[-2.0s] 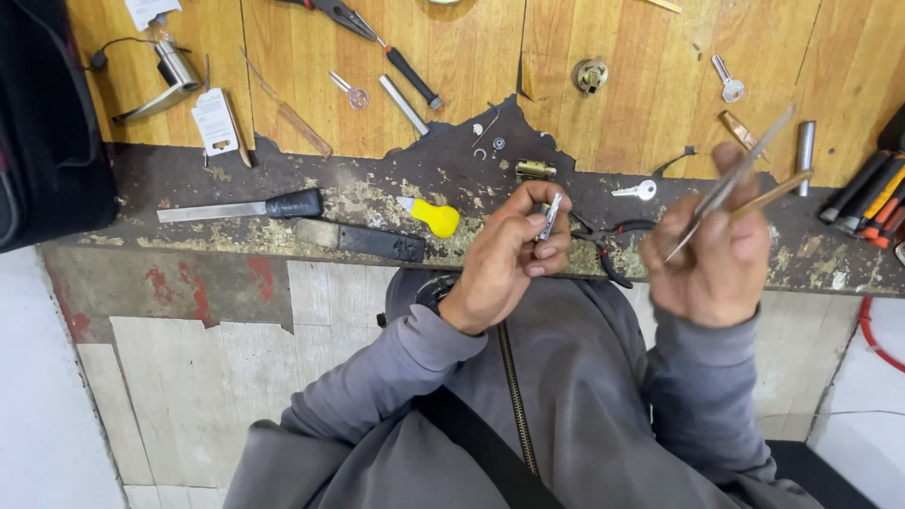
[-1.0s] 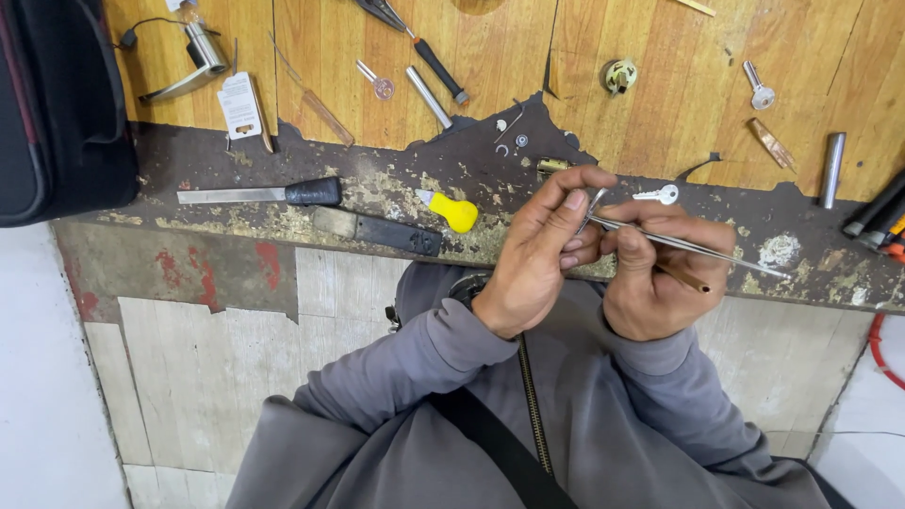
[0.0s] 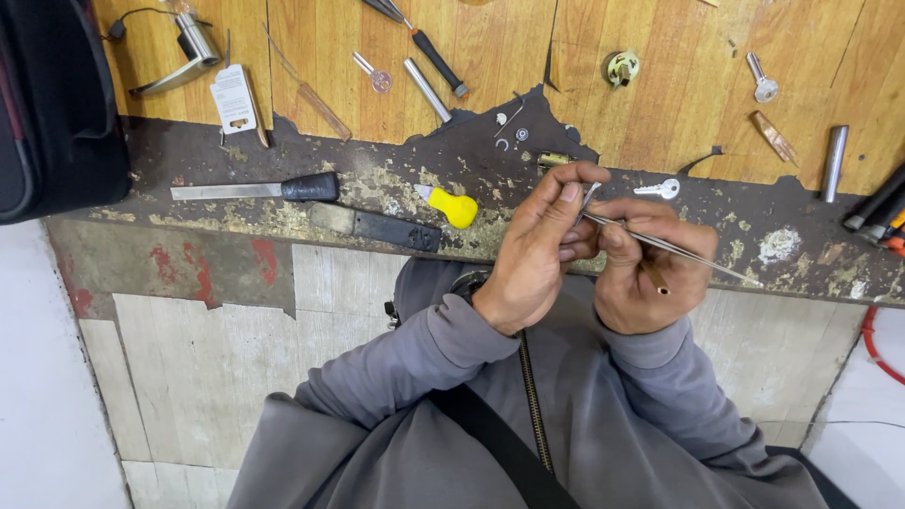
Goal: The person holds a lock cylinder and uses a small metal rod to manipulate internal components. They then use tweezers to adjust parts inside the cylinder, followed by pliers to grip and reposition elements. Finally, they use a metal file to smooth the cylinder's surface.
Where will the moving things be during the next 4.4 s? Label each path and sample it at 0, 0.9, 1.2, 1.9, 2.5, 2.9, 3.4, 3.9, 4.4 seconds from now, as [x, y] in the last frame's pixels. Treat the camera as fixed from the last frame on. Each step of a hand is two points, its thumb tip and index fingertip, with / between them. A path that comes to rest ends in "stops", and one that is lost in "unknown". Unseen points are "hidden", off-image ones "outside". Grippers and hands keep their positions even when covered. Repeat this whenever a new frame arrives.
small silver lock cylinder plug: [585, 202] [586, 204] [586, 201] [584, 203] [581, 214] [568, 234] [539, 241] [535, 256] [547, 325]
long steel tweezers: [670, 249] [674, 245] [670, 249] [664, 244] [705, 193] [661, 175] [647, 181] stops
wooden-handled wire pick: [656, 281] [665, 275] [657, 280] [660, 277] [713, 203] [650, 191] [643, 193] stops
black-handled needle-nose pliers: [634, 234] [634, 234] [634, 234] [634, 234] [634, 234] [634, 234] [634, 234] [633, 262] [634, 356]
left hand: [572, 189]/[605, 174] [572, 187]/[614, 168] [573, 187]/[613, 168] [572, 191]/[612, 168] [572, 201]/[596, 203] [576, 213]/[584, 233] [545, 221]/[563, 235] [543, 231]/[556, 257] [563, 304]/[555, 337]
right hand: [615, 212]/[636, 224] [628, 213]/[647, 224] [616, 213]/[638, 225] [619, 209]/[635, 222] [659, 193]/[669, 187] [648, 201]/[665, 195] [635, 216]/[655, 198] [630, 265]/[650, 260] [635, 357]/[610, 337]

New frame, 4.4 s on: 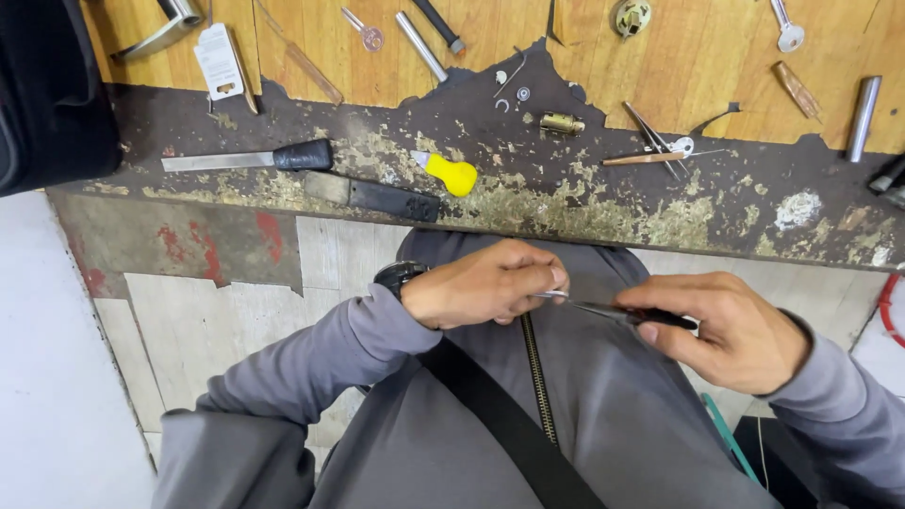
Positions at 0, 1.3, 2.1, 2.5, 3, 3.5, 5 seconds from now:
small silver lock cylinder plug: [549, 294] [580, 262] [557, 330] [564, 333] [564, 331] [542, 331] [538, 177]
black-handled needle-nose pliers: [636, 315] [748, 326] [626, 352] [634, 354] [633, 349] [624, 353] [592, 183]
left hand: [566, 272]/[557, 306] [600, 244]/[578, 274] [574, 323]/[547, 341] [576, 328]/[544, 336] [575, 324]/[537, 329] [556, 317]/[549, 342] [535, 160]/[558, 164]
right hand: [641, 327]/[616, 306] [678, 294]/[649, 265] [642, 358]/[602, 327] [640, 358]/[599, 332] [638, 356]/[597, 329] [641, 363]/[601, 336] [580, 197]/[587, 167]

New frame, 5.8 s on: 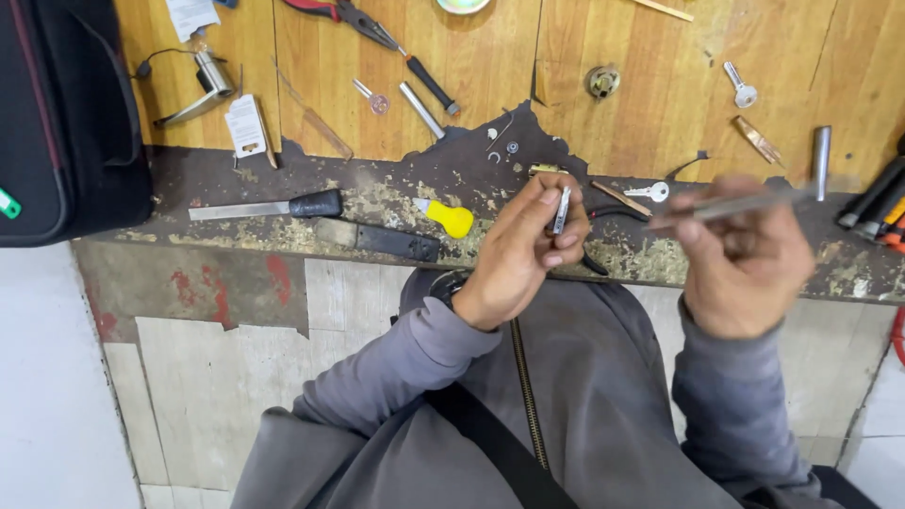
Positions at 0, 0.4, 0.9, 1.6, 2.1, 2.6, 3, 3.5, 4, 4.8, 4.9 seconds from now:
small silver lock cylinder plug: [561, 211] [578, 218] stops
long steel tweezers: [731, 206] [680, 271] [676, 267] [671, 263] [661, 277] [661, 269] [658, 267] [656, 270] [653, 274] [624, 293] [624, 293]
left hand: [556, 192]/[574, 205] [572, 203]/[593, 207] [572, 204]/[592, 208] [571, 204]/[593, 206] [569, 205]/[603, 206] [563, 199]/[597, 201] [564, 203]/[598, 203] [563, 199]/[597, 199] [564, 202]/[597, 200] [567, 205]/[600, 187] [567, 208]/[599, 190]
right hand: [688, 211]/[707, 187] [619, 250]/[646, 248] [618, 248]/[644, 246] [614, 247]/[639, 243] [606, 239]/[622, 249] [612, 240]/[630, 246] [607, 240]/[627, 246] [609, 243]/[627, 250] [605, 243]/[623, 249] [587, 258]/[600, 271] [587, 256]/[600, 269]

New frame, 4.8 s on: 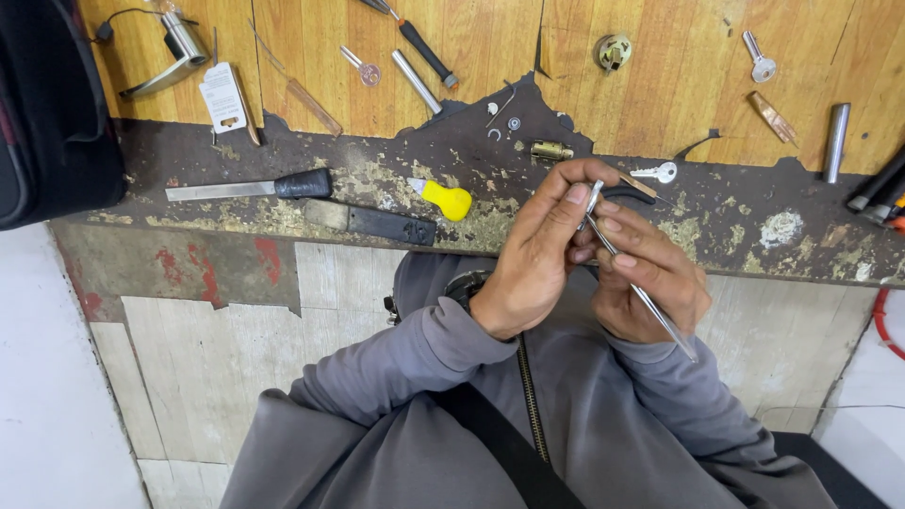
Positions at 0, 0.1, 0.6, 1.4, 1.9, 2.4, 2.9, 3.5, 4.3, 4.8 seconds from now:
long steel tweezers: [641, 288] [641, 289] [663, 279] [663, 275] [665, 276] [664, 275] [659, 277] [665, 272] [660, 274] [656, 280]
right hand: [599, 247]/[612, 262] [599, 245]/[612, 260] [606, 230]/[625, 243] [613, 236]/[630, 246] [615, 235]/[633, 246] [616, 235]/[633, 245] [610, 234]/[628, 244] [616, 233]/[631, 243] [611, 232]/[630, 244] [606, 233]/[623, 243]

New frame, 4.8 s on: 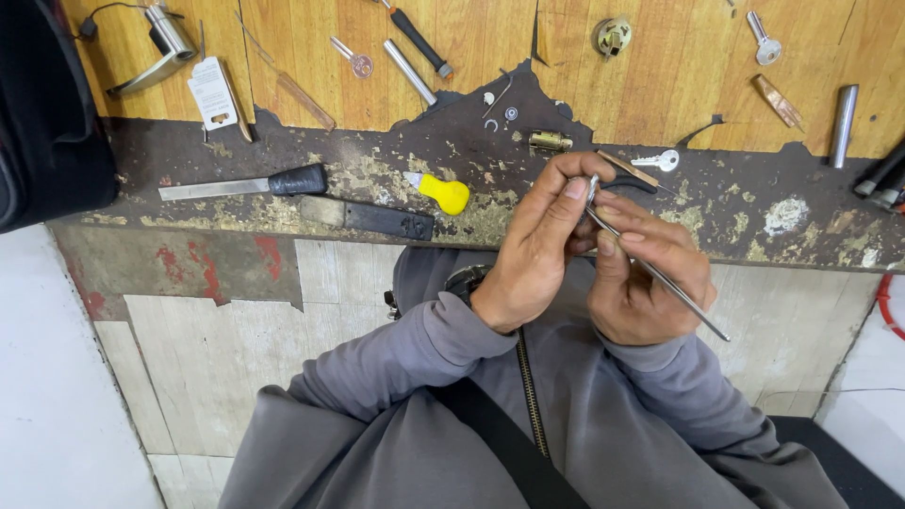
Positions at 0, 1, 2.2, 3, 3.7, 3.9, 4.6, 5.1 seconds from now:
long steel tweezers: [658, 276] [663, 263] [658, 266] [668, 255] [662, 253] [656, 261] [665, 259] [669, 259]
left hand: [577, 189]/[610, 174] [574, 190]/[597, 160] [568, 185]/[592, 167] [569, 187]/[594, 163] [568, 183]/[591, 156] [569, 186]/[591, 162] [568, 183]/[593, 161] [571, 181]/[599, 161]
right hand: [606, 227]/[624, 237] [606, 211]/[626, 225] [603, 215]/[624, 225] [613, 211]/[634, 222] [605, 208]/[630, 220] [603, 212]/[626, 227] [611, 217]/[636, 228] [614, 217]/[637, 229]

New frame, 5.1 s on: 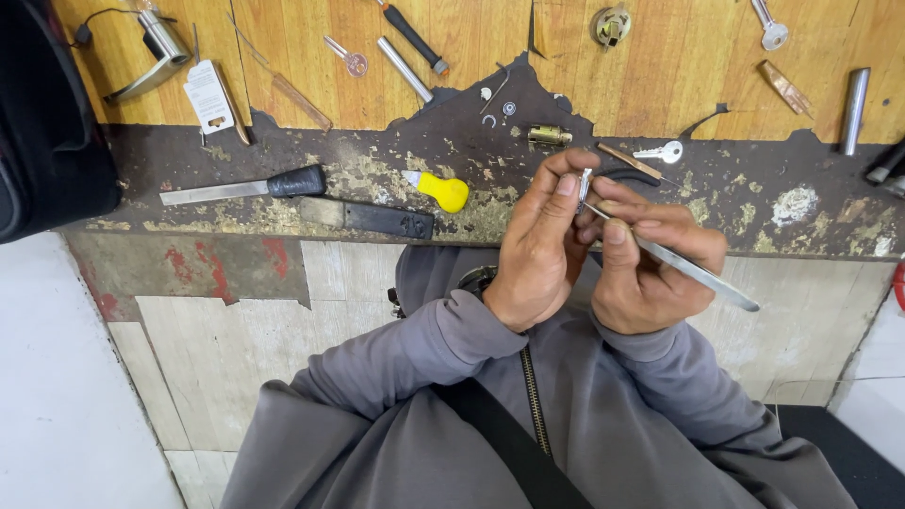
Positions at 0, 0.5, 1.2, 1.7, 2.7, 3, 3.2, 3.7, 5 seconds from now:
small silver lock cylinder plug: [584, 188] [572, 204] [570, 204] [571, 203] [572, 197] [574, 205] [586, 215] [584, 222] [585, 200]
long steel tweezers: [669, 257] [685, 243] [657, 244] [654, 242] [656, 249] [700, 239] [670, 195] [658, 211] [691, 261]
left hand: [569, 179]/[597, 157] [568, 185]/[597, 175] [572, 183]/[587, 181] [569, 176]/[585, 175] [563, 184]/[588, 173] [568, 187]/[592, 185] [580, 196]/[606, 185] [585, 200]/[604, 191] [577, 183]/[605, 180]
right hand: [613, 215]/[636, 227] [631, 207]/[652, 216] [594, 210]/[619, 221] [589, 209]/[616, 218] [601, 215]/[625, 225] [639, 214]/[673, 218] [628, 197]/[630, 187] [602, 201]/[597, 206] [630, 251]/[657, 225]

